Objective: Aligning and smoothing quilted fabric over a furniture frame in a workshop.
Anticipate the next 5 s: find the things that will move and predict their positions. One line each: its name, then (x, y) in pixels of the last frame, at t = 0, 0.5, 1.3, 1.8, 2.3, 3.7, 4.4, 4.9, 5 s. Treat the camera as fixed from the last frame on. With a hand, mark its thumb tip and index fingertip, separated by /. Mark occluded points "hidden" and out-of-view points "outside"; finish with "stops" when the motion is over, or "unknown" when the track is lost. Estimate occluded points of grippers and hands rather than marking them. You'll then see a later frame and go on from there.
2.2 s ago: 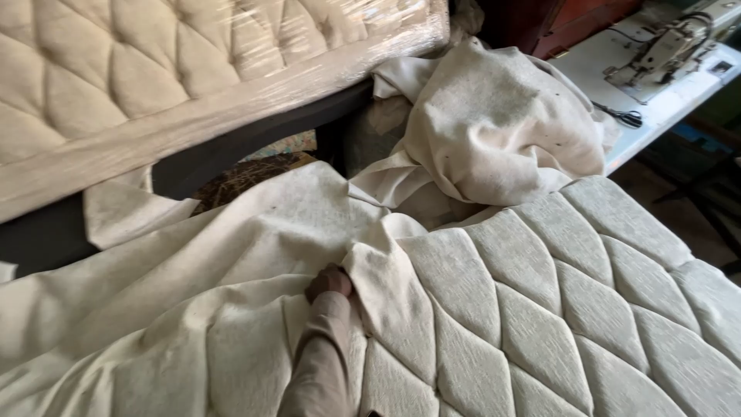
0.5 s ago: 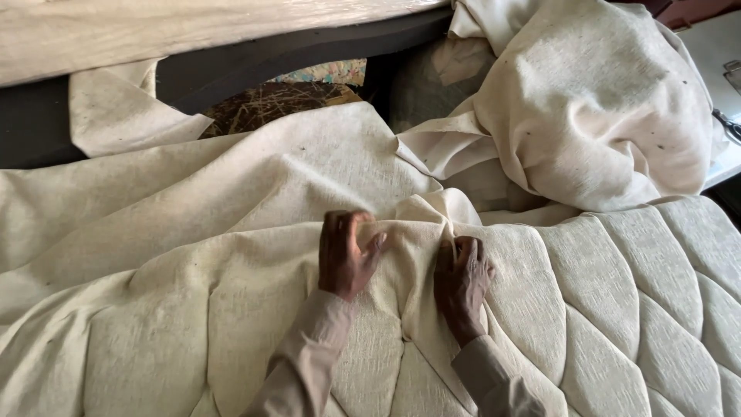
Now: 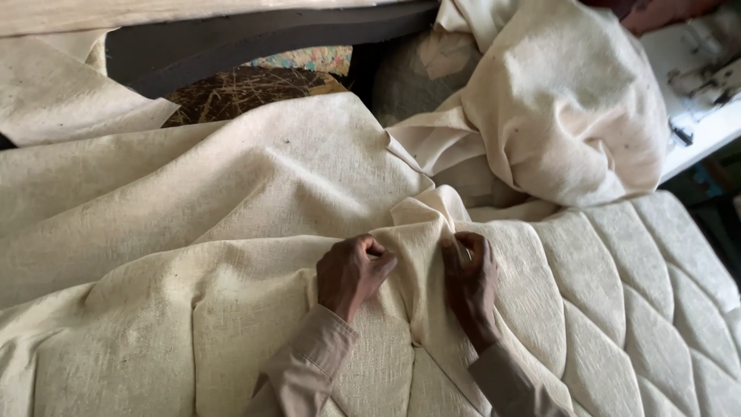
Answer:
cream quilted upholstery fabric: (347, 295) (324, 303) (321, 303) (329, 303) (330, 299) (331, 303) (335, 297) (333, 307) (337, 311)
left hand: (396, 254)/(386, 262) (393, 253)/(385, 256) (377, 232)/(377, 231) (353, 221)/(359, 216) (390, 258)/(389, 242) (393, 249)/(385, 231) (386, 249)/(392, 227) (407, 255)/(406, 248) (415, 270)/(410, 266)
right hand: (451, 240)/(464, 236) (371, 337)/(402, 293) (344, 290)/(356, 255) (357, 245)/(371, 217) (424, 310)/(405, 273) (404, 292)/(418, 253) (389, 227)/(399, 199) (501, 330)/(510, 302) (507, 333)/(518, 304)

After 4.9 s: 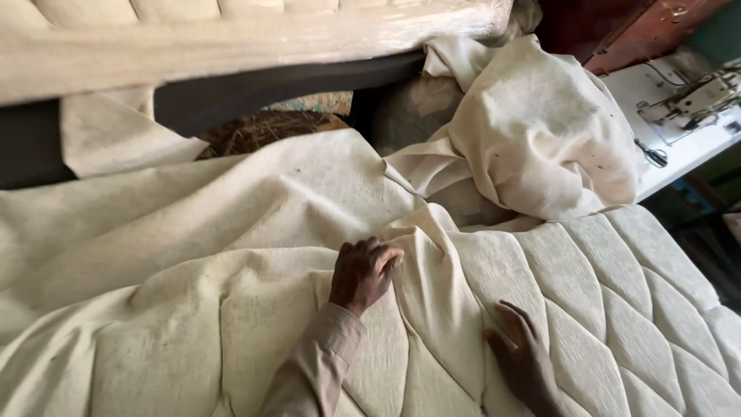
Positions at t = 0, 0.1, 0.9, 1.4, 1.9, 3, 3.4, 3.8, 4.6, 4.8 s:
cream quilted upholstery fabric: (336, 307) (339, 309) (366, 311) (379, 319) (379, 320) (385, 324) (383, 326) (380, 327) (373, 309) (376, 314)
left hand: (399, 259)/(398, 254) (406, 271)/(402, 269) (397, 325)/(396, 334) (407, 324)/(406, 334) (459, 305)/(450, 281) (472, 299)/(461, 272) (474, 299)/(462, 273) (473, 299)/(461, 271) (470, 299)/(462, 266) (471, 296)/(466, 260)
right hand: (486, 324)/(492, 300) (492, 329)/(501, 303) (462, 277)/(461, 285) (458, 265)/(465, 275) (465, 268)/(467, 272) (471, 299)/(473, 276) (469, 301)/(472, 273) (477, 310)/(475, 271) (472, 307)/(467, 269) (469, 262)/(459, 255)

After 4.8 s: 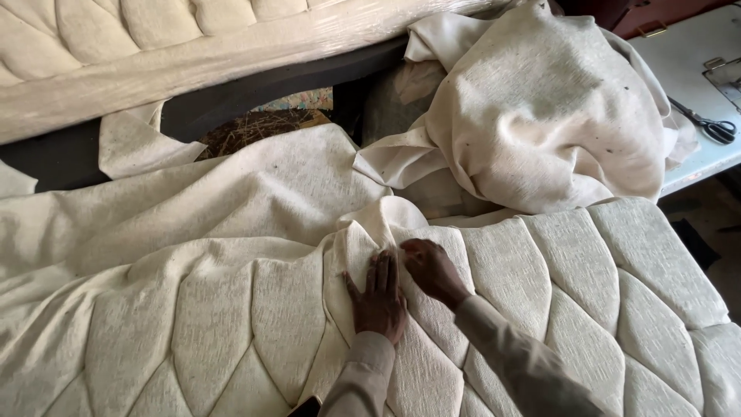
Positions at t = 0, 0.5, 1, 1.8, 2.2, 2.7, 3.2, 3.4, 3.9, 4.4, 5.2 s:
cream quilted upholstery fabric: (301, 301) (301, 294) (301, 289) (312, 287) (321, 288) (342, 278) (332, 269) (289, 298) (285, 306) (284, 313) (289, 316)
left hand: (399, 291)/(394, 257) (405, 288)/(392, 261) (400, 277)/(396, 252) (389, 228)/(390, 237) (417, 254)/(422, 239) (417, 239)/(409, 248) (418, 244)/(418, 246) (426, 238)/(427, 223) (369, 268)/(345, 251) (324, 315)/(322, 310) (325, 317)/(327, 328)
right hand: (403, 258)/(398, 250) (377, 238)/(383, 230) (380, 218)/(383, 222) (406, 305)/(413, 269) (403, 307)/(412, 273) (438, 311)/(460, 276) (421, 244)/(432, 255) (425, 249)/(434, 257) (419, 241)/(428, 249) stops

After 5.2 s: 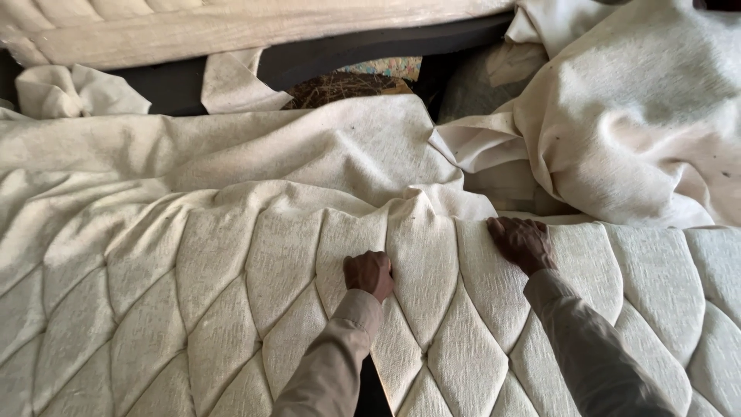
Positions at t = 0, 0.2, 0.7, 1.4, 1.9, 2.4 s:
cream quilted upholstery fabric: (353, 261) (351, 261) (352, 271) (352, 271) (354, 268) (356, 278)
left hand: (384, 271)/(385, 280) (384, 274)/(384, 278) (381, 269)/(387, 268) (386, 269)/(391, 267) (394, 275)/(390, 267) (472, 337)/(458, 294)
right hand: (487, 219)/(492, 227) (489, 218)/(502, 209) (432, 350)/(435, 324) (434, 361)/(425, 356) (443, 388)/(435, 374) outside/(479, 401)

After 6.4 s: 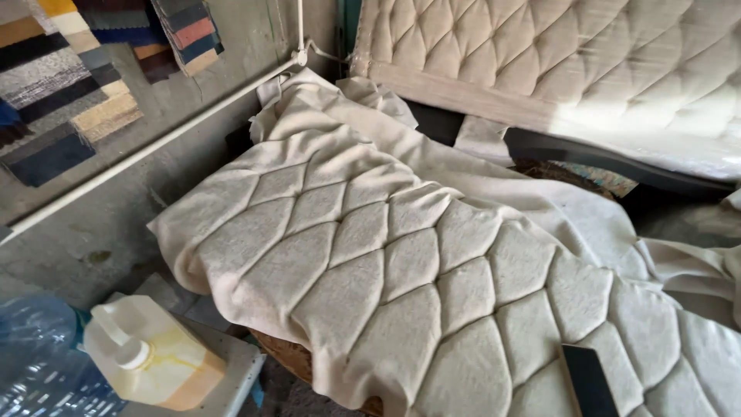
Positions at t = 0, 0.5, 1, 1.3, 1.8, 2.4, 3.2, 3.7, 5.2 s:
cream quilted upholstery fabric: (509, 278) (509, 278) (509, 278) (509, 278) (487, 286) (483, 290) (486, 299) (475, 290) (468, 286)

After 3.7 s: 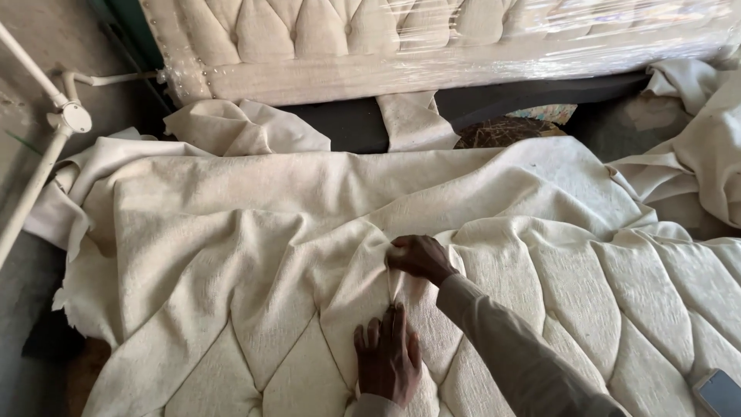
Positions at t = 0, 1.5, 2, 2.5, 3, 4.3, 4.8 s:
cream quilted upholstery fabric: (492, 295) (470, 283) (482, 287) (472, 262) (477, 268) stops
left hand: (415, 334)/(399, 302) (447, 299)/(407, 264) (446, 282)/(423, 252) (408, 310)/(394, 285) (377, 293)/(330, 274) (379, 250)/(329, 246) (327, 254)/(333, 259)
right hand: (388, 255)/(395, 264) (388, 234)/(394, 238) (379, 233)/(383, 231) (384, 240)/(389, 244) (383, 235)/(389, 248) stops

